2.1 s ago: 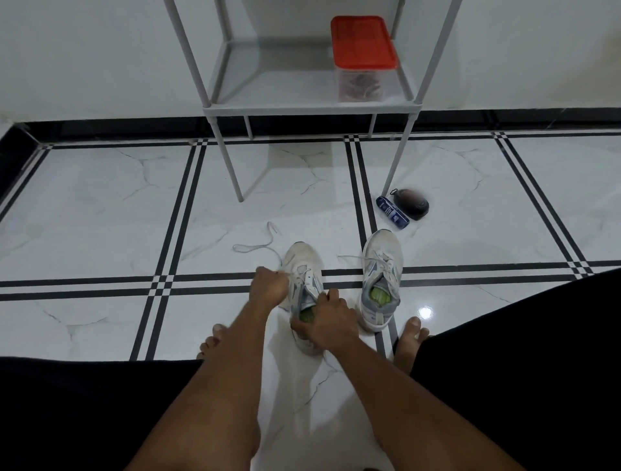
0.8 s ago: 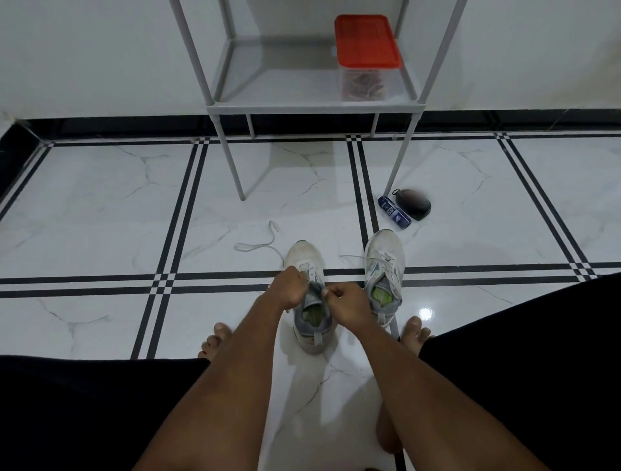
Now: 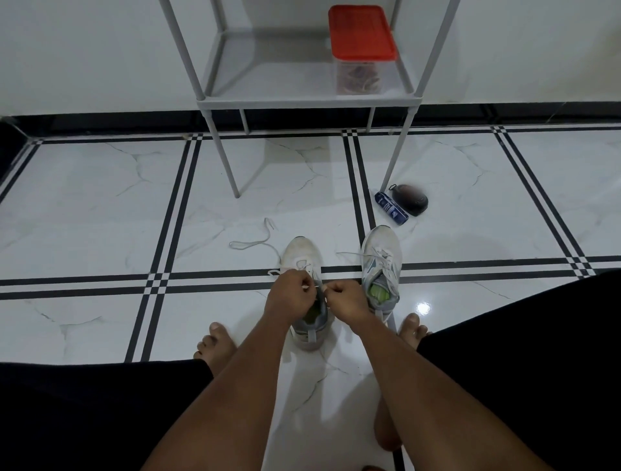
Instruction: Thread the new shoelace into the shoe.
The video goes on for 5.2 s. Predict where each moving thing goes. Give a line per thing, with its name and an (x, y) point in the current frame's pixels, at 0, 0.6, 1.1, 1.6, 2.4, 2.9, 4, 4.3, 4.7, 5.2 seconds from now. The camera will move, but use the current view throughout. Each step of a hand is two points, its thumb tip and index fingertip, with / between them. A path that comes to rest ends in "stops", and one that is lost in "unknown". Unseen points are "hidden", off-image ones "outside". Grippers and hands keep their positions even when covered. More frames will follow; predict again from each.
white shoelace: (303, 272) (303, 270) (307, 271) (308, 275) (307, 275) (309, 275) (298, 279) (300, 268) (289, 270) (291, 274)
left hand: (312, 286)/(312, 291) (311, 282)/(306, 286) (309, 286)/(308, 284) (298, 305)/(286, 292) (301, 297)/(298, 300) (303, 296)/(296, 300) (291, 305)/(284, 309) (293, 234)/(301, 238) (237, 264)/(241, 266) (271, 250)/(268, 266)
right hand: (324, 290)/(328, 305) (323, 289)/(325, 302) (322, 279)/(319, 293) (325, 276)/(330, 289) (316, 258)/(318, 271) (322, 286)/(329, 300) (312, 283)/(317, 292) (308, 246)/(293, 275) (320, 272)/(333, 280) (317, 263)/(321, 271)

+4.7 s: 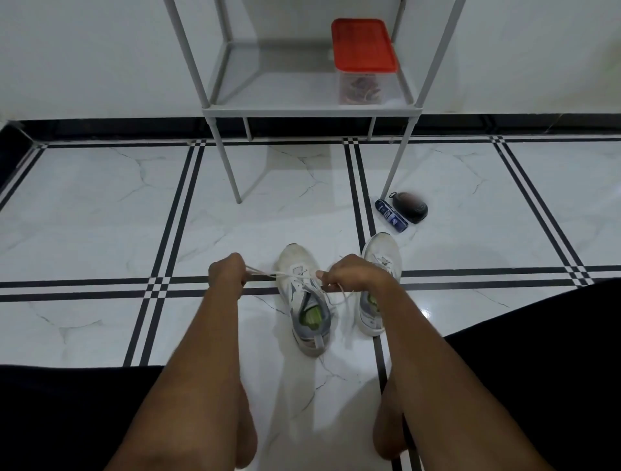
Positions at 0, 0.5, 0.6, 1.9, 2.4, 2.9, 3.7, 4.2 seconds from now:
white sneaker with green insole: (305, 299) (304, 300) (304, 301) (300, 299) (302, 311) (306, 309) (309, 312) (309, 313)
white shoelace: (289, 276) (292, 280) (292, 280) (291, 285) (296, 288) (308, 290) (308, 294) (310, 297)
left hand: (238, 269)/(242, 272) (272, 256)/(269, 272) (262, 266)/(255, 274) (276, 289)/(271, 300) (288, 292)/(293, 298) (301, 285)/(301, 293) (296, 294)/(303, 297) (303, 299)/(300, 300)
right hand: (321, 279)/(333, 287) (317, 270)/(322, 278) (320, 275)/(322, 280) (302, 285)/(313, 294) (308, 293)/(312, 295) (316, 289)/(322, 299) (322, 301)/(322, 306) (317, 299)/(316, 305)

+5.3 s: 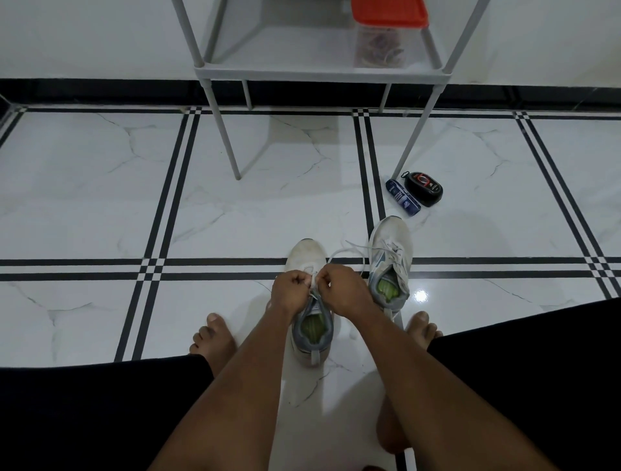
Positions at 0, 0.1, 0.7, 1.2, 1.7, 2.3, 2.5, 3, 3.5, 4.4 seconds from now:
white shoelace: (313, 281) (312, 280) (315, 276) (311, 278) (312, 278) (320, 269) (323, 261) (321, 270) (319, 261) (332, 265)
left hand: (307, 283)/(311, 284) (306, 279)/(306, 278) (296, 289)/(287, 295) (298, 290)/(288, 294) (300, 290)/(288, 296) (303, 275)/(293, 289) (282, 223)/(322, 240) (310, 235)/(321, 257) (310, 229)/(317, 227) (341, 256)/(347, 259)
right hand: (322, 278)/(321, 283) (318, 278)/(323, 284) (350, 216)/(342, 222) (313, 266)/(313, 269) (319, 280)/(326, 295) (315, 234)/(316, 237) (316, 219)/(313, 221) (346, 267)/(340, 272) (356, 270)/(350, 275) (332, 235)/(335, 250)

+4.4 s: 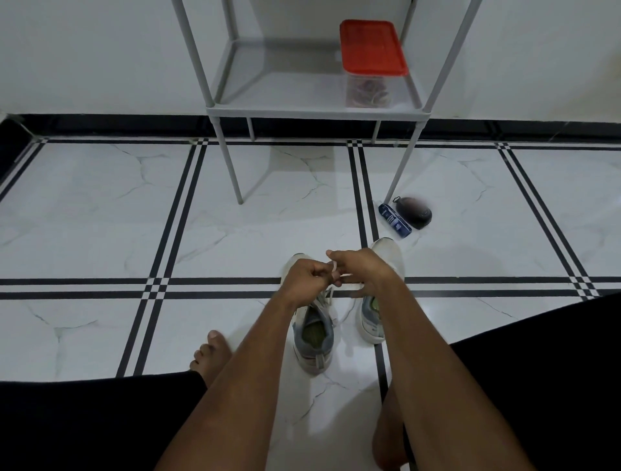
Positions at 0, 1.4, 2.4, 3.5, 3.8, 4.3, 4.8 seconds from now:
white sneaker with green insole: (310, 314) (308, 310) (306, 310) (305, 302) stops
white shoelace: (327, 283) (307, 290) (306, 292) (305, 286) stops
left hand: (335, 274)/(341, 277) (302, 308)/(298, 309) (301, 307)/(301, 308) (294, 279)/(288, 283) (266, 263)/(270, 270) (292, 268)/(287, 287) (284, 275)/(279, 273)
right hand: (327, 254)/(330, 268) (313, 298)/(314, 305) (313, 299)/(312, 305) (295, 323)/(332, 295) (296, 323)/(329, 299) (295, 320)/(324, 306) (295, 320)/(324, 304)

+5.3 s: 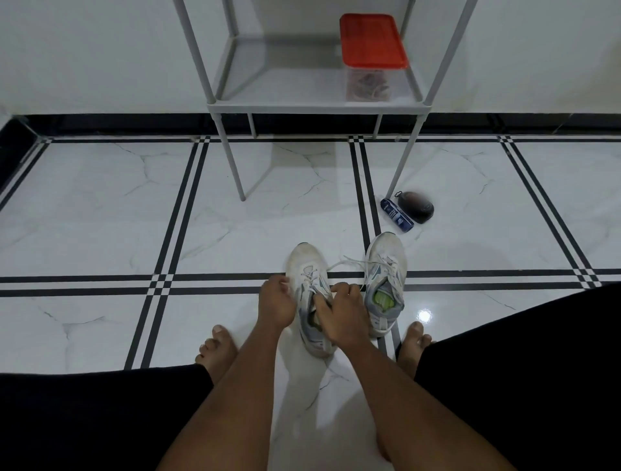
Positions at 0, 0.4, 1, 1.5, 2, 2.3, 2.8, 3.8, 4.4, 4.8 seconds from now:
white shoelace: (308, 281) (310, 282) (313, 280) (318, 283) (318, 281) (319, 280) (315, 283) (319, 271) (314, 280) (318, 268)
left hand: (287, 298)/(286, 285) (300, 285)/(303, 284) (301, 277)/(306, 278) (318, 297)/(322, 299) (314, 287)/(313, 281) (314, 296)/(317, 285) (308, 288)/(296, 297) (308, 297)/(295, 305) (308, 298)/(294, 307) (281, 237)/(316, 258)
right hand: (318, 294)/(334, 292) (322, 296)/(325, 292) (325, 289)/(324, 294) (337, 291)/(335, 304) (334, 292)/(335, 305) (330, 287)/(331, 302) (322, 289)/(322, 295) (338, 224)/(333, 228) (320, 272)/(321, 271) (311, 234)/(307, 239)

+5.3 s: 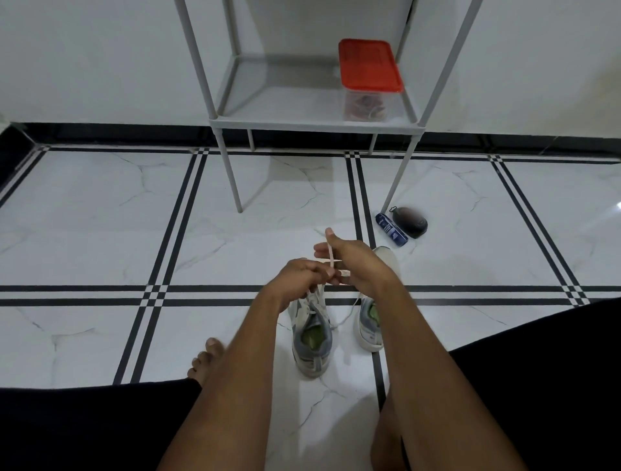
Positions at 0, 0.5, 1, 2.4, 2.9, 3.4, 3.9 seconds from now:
white shoelace: (326, 277) (320, 279) (326, 293) (303, 294) stops
left hand: (327, 274)/(334, 274) (309, 254)/(315, 254) (310, 287)/(307, 291) (292, 319)/(291, 313) (295, 317)/(294, 314) (292, 318)/(293, 315) (290, 320)/(292, 315)
right hand: (328, 232)/(316, 252) (325, 260)/(321, 277) (335, 248)/(333, 251) (308, 325)/(312, 323) (308, 316)/(308, 312) (310, 316)/(310, 311) (317, 297)/(315, 298)

